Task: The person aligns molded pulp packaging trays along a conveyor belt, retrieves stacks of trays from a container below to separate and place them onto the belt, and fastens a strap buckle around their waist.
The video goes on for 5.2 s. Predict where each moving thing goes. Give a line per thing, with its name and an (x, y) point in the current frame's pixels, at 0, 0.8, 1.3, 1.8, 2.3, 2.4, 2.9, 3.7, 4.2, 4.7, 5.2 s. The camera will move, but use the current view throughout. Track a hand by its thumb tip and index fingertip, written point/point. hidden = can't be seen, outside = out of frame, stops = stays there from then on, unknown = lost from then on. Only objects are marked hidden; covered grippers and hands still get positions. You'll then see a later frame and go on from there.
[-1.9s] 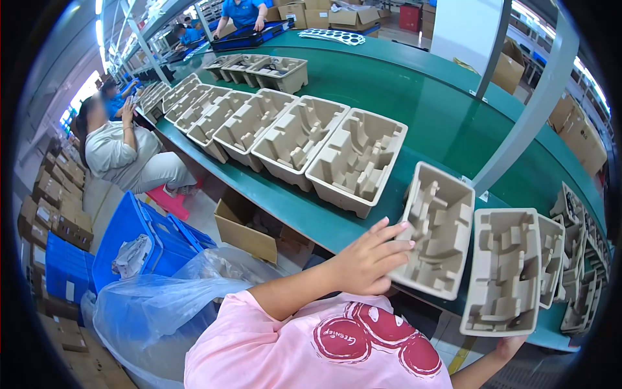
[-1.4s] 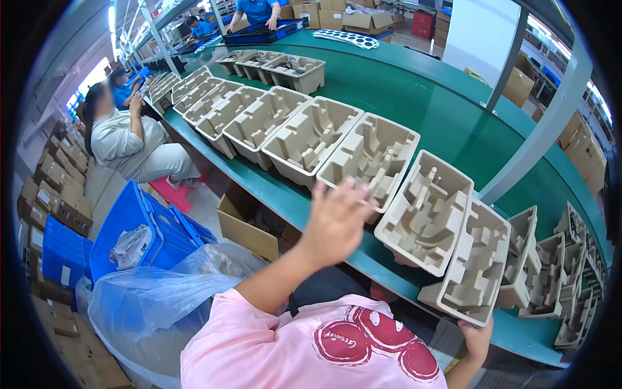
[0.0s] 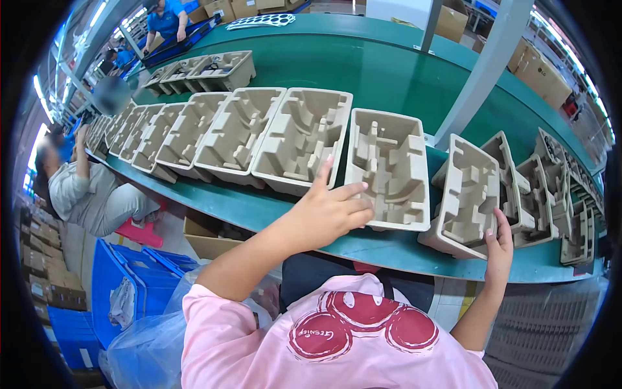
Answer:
beige molded pulp tray: hidden (456, 189) (454, 185) (452, 182) (446, 176) (447, 176) (447, 174) (447, 184) (459, 189) (454, 183) (457, 182)
beige molded pulp tray: (505, 183) (505, 183) (505, 183) (505, 183) (505, 183) (505, 183) (505, 183) (505, 183) (521, 201) (501, 210) (509, 213)
left hand: (352, 227)/(370, 200) (185, 147)/(176, 137) (162, 154)/(166, 149) (159, 154)/(163, 150) (143, 157)/(148, 159) (143, 158)/(149, 161) (142, 160)/(148, 164) (255, 209)/(253, 195) (463, 260)/(481, 244) (467, 257)/(475, 236) (487, 267)/(508, 241)

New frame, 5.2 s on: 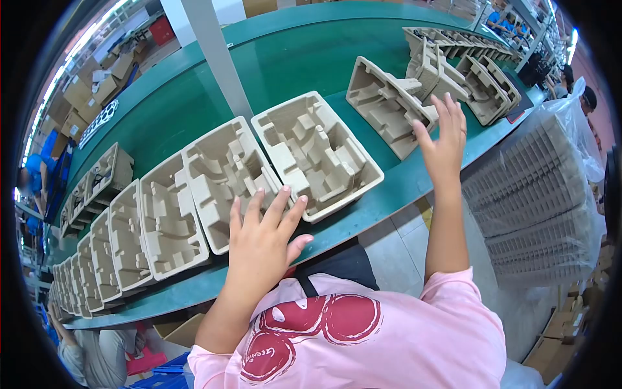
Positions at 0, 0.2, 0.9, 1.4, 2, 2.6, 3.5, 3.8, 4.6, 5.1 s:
beige molded pulp tray: (389, 105) (393, 103) (366, 114) stops
beige molded pulp tray: (425, 70) (425, 70) (425, 76) (443, 129) (450, 190) (460, 188) (452, 193) (463, 204) (421, 224) (464, 226)
beige molded pulp tray: (446, 79) (446, 79) (444, 87) (469, 145) (489, 207) (502, 207) (501, 201) (526, 217) (449, 111) (449, 111)
left hand: (305, 238)/(302, 200) (302, 236)/(300, 198) (306, 236)/(307, 199) (317, 240)/(318, 205) (421, 258)/(425, 237) (428, 254)/(429, 247) (440, 262)/(427, 260) (443, 277)/(433, 272) (373, 291)/(390, 286) (392, 270)/(407, 262)
right hand: (419, 120)/(426, 110) (432, 112)/(433, 107) (453, 95)/(452, 80) (471, 184)/(474, 166) (463, 271)/(478, 248) (475, 270)/(487, 247) (497, 283)/(506, 256) (552, 268)/(551, 242) (476, 181)/(476, 170) (505, 240)/(511, 220)

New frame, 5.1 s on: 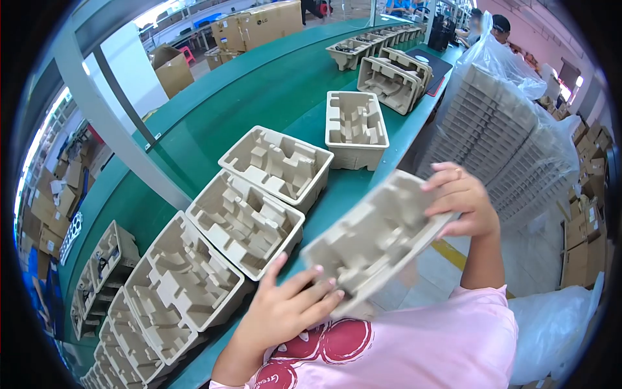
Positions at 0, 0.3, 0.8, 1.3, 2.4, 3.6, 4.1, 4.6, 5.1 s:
beige molded pulp tray: (379, 241) (442, 137) (397, 110) (394, 117) (399, 125) (381, 117) (383, 99) (346, 90) (325, 94)
beige molded pulp tray: (356, 124) (356, 124) (356, 124) (338, 120) (336, 122) (321, 116) (335, 110) (319, 119) (299, 124)
left hand: (323, 302)/(332, 292) (242, 315)/(249, 311) (180, 348)/(178, 338) (181, 350)/(177, 338) (189, 343)/(182, 334) stops
right hand: (435, 232)/(433, 211) (487, 134)/(488, 136) (384, 131)/(387, 126) (370, 118)/(387, 110) (425, 153)/(420, 139) (346, 120)/(359, 110) (362, 110)/(364, 100) (347, 114)/(344, 96) (331, 117)/(325, 98)

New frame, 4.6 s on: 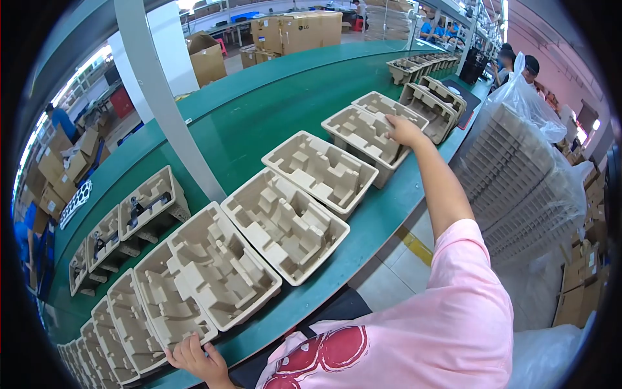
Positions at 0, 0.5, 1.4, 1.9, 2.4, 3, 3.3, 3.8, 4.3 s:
beige molded pulp tray: (392, 112) (372, 112) (383, 119) stops
beige molded pulp tray: (363, 135) (346, 136) (355, 146) stops
left hand: (203, 345)/(194, 335) (207, 343)/(196, 333) (209, 336)/(197, 330) (203, 337)/(194, 332) (202, 343)/(196, 335) (203, 340)/(199, 331) (201, 340)/(198, 332) (208, 340)/(203, 329) (210, 336)/(203, 326)
right hand: (389, 134)/(387, 117) (374, 136)/(370, 116) (393, 144)/(382, 125) (369, 148)/(353, 125) (400, 134)/(389, 118) (356, 161)/(335, 137) (323, 187)/(295, 159) (383, 143)/(380, 124) (388, 142)/(384, 124)

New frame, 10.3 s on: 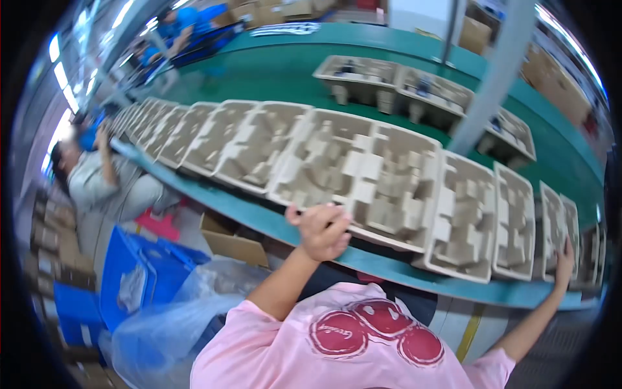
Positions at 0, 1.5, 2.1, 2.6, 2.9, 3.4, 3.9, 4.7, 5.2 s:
right hand: (539, 229)/(547, 203) (557, 252)/(562, 235) (558, 254)/(563, 236) (555, 258)/(562, 241) (553, 254)/(561, 237) (554, 255)/(562, 239) (554, 253)/(563, 240) stops

